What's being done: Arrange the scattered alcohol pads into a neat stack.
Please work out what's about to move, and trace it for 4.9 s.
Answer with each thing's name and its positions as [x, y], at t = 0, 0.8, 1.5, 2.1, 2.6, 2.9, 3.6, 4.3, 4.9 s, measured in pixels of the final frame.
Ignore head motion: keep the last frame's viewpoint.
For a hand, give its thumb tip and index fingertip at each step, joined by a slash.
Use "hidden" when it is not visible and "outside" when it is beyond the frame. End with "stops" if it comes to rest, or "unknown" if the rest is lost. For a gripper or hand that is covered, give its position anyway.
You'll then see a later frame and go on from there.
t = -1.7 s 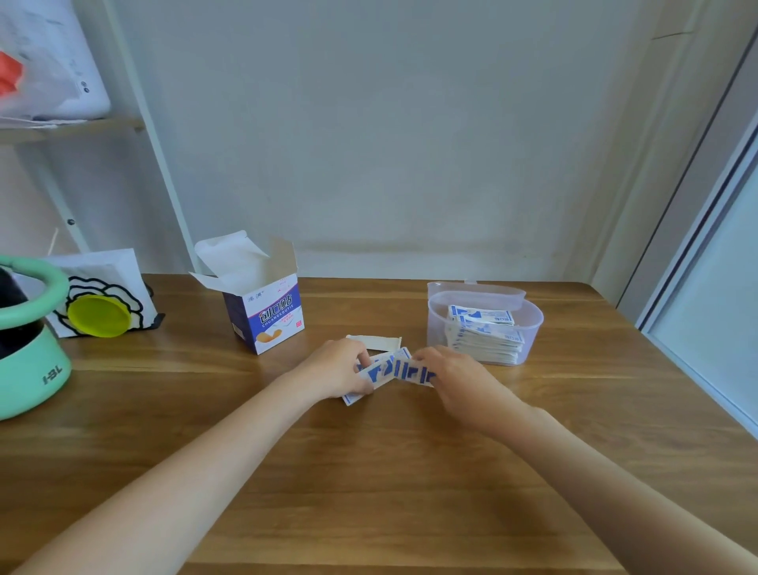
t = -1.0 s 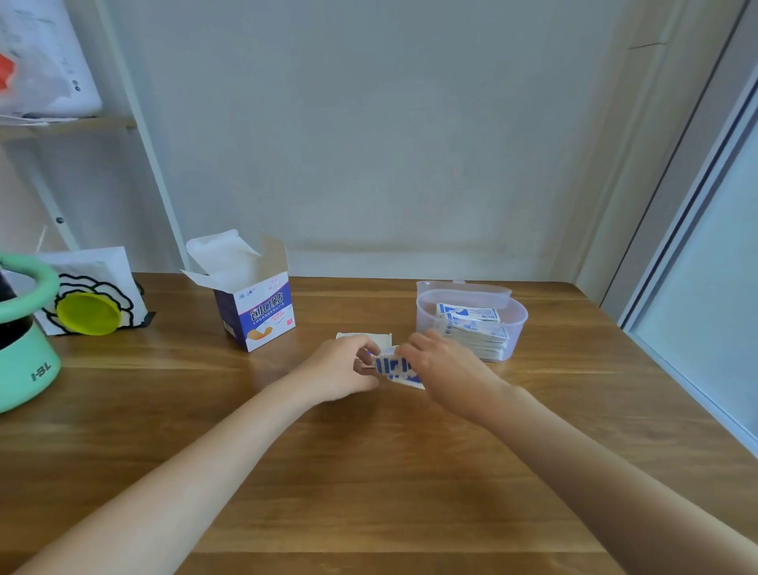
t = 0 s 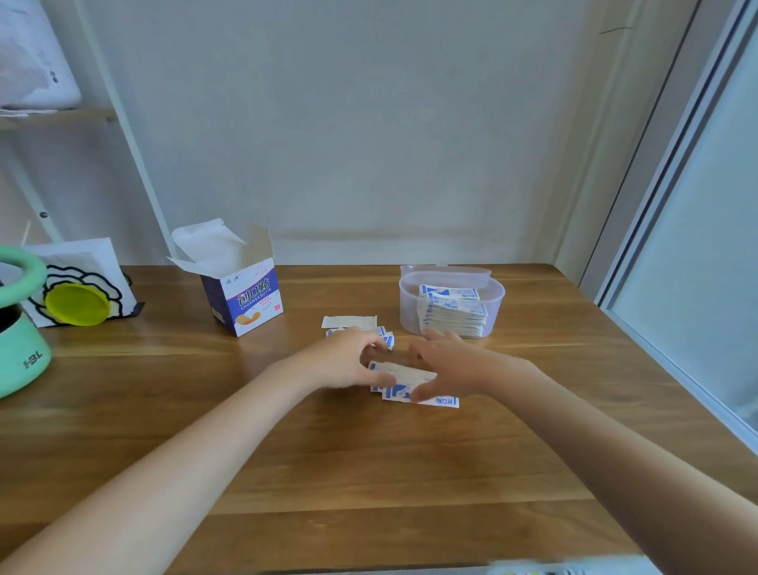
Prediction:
bunch of blue-and-white wrapped pads: [409, 384] [407, 364] [405, 351] [453, 268] [450, 295] [453, 293] hidden hidden hidden
bunch of blue-and-white wrapped pads: [358, 330] [358, 330] [358, 330] [358, 330] [358, 330] [358, 330] [354, 327] [369, 353] [360, 323]
left hand: [398, 381]/[392, 354] [395, 366]/[389, 363] [372, 338]/[385, 329] [426, 259]/[422, 255] [432, 279]/[420, 283] [440, 278]/[422, 298] [347, 341]/[352, 330] [356, 358]/[366, 341] [362, 349]/[361, 341]
right hand: [408, 393]/[403, 358] [424, 373]/[420, 354] [440, 349]/[415, 339] [483, 260]/[481, 251] [488, 289]/[483, 288] [485, 283]/[489, 270] [372, 333]/[368, 322] [380, 356]/[375, 334] [375, 308]/[375, 313]

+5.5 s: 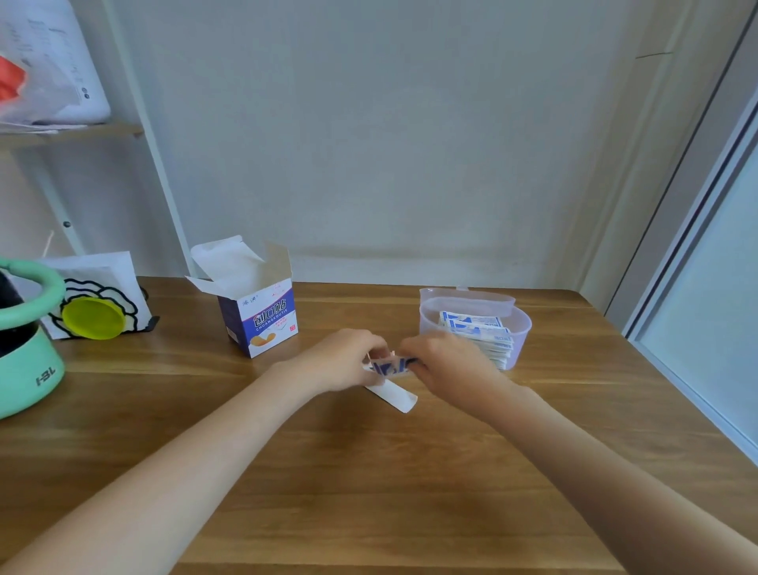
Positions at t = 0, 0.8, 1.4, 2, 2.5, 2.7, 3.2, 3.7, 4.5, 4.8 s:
bunch of blue-and-white wrapped pads: [390, 366] [429, 374] [413, 354] [396, 378] [399, 372] [401, 375] [404, 367] [417, 373] [433, 392] [444, 396]
left hand: [385, 372]/[388, 361] [380, 348]/[367, 351] [377, 369]/[376, 365] [363, 365]/[373, 373] [332, 345]/[343, 327] [342, 356]/[359, 334] [370, 326]/[378, 332] [382, 356]/[392, 359] [411, 397]/[401, 391] [437, 401]/[436, 394]
right hand: [409, 350]/[395, 351] [421, 348]/[430, 368] [410, 331]/[409, 348] [385, 359]/[392, 373] [397, 367]/[401, 365] [391, 363]/[385, 360] [396, 358]/[392, 355] [410, 362]/[424, 372] [454, 393]/[449, 375] [468, 384]/[453, 379]

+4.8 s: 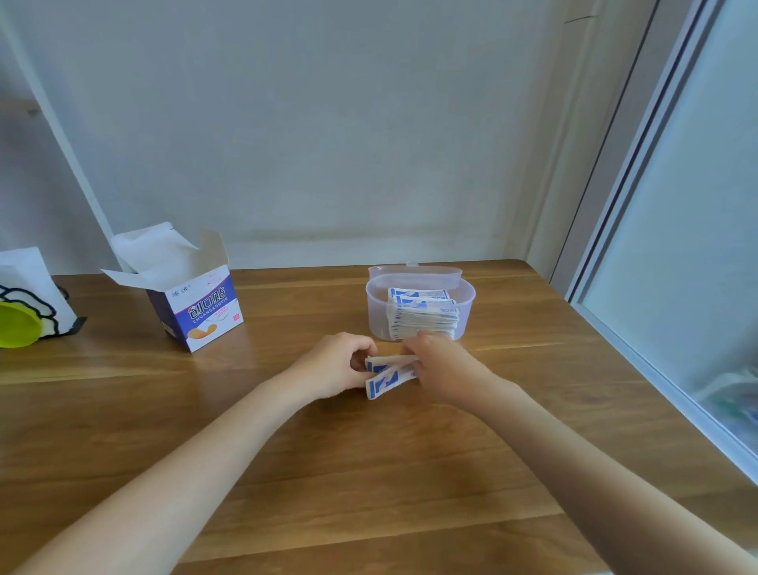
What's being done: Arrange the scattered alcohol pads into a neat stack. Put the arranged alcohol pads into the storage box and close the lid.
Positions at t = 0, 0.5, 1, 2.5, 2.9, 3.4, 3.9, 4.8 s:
bunch of blue-and-white wrapped pads: [392, 371] [398, 368] [417, 281] [419, 293] [420, 294] [420, 294] hidden hidden
translucent plastic storage box with hinged lid: [420, 306] [420, 306] [420, 306] [420, 306] [420, 306] [421, 299] [410, 291] [389, 260]
left hand: [385, 377]/[383, 370] [383, 370]/[380, 367] [396, 268]/[387, 262] [406, 260]/[387, 295] [359, 257]/[351, 279] [379, 220]/[399, 248] [390, 258]/[387, 269] [220, 282]/[229, 272]
right hand: [416, 358]/[402, 354] [423, 361]/[397, 347] [457, 271]/[445, 271] [438, 272]/[443, 291] [463, 256]/[464, 270] [433, 233]/[425, 242] [407, 292]/[404, 257] [298, 263]/[287, 228]

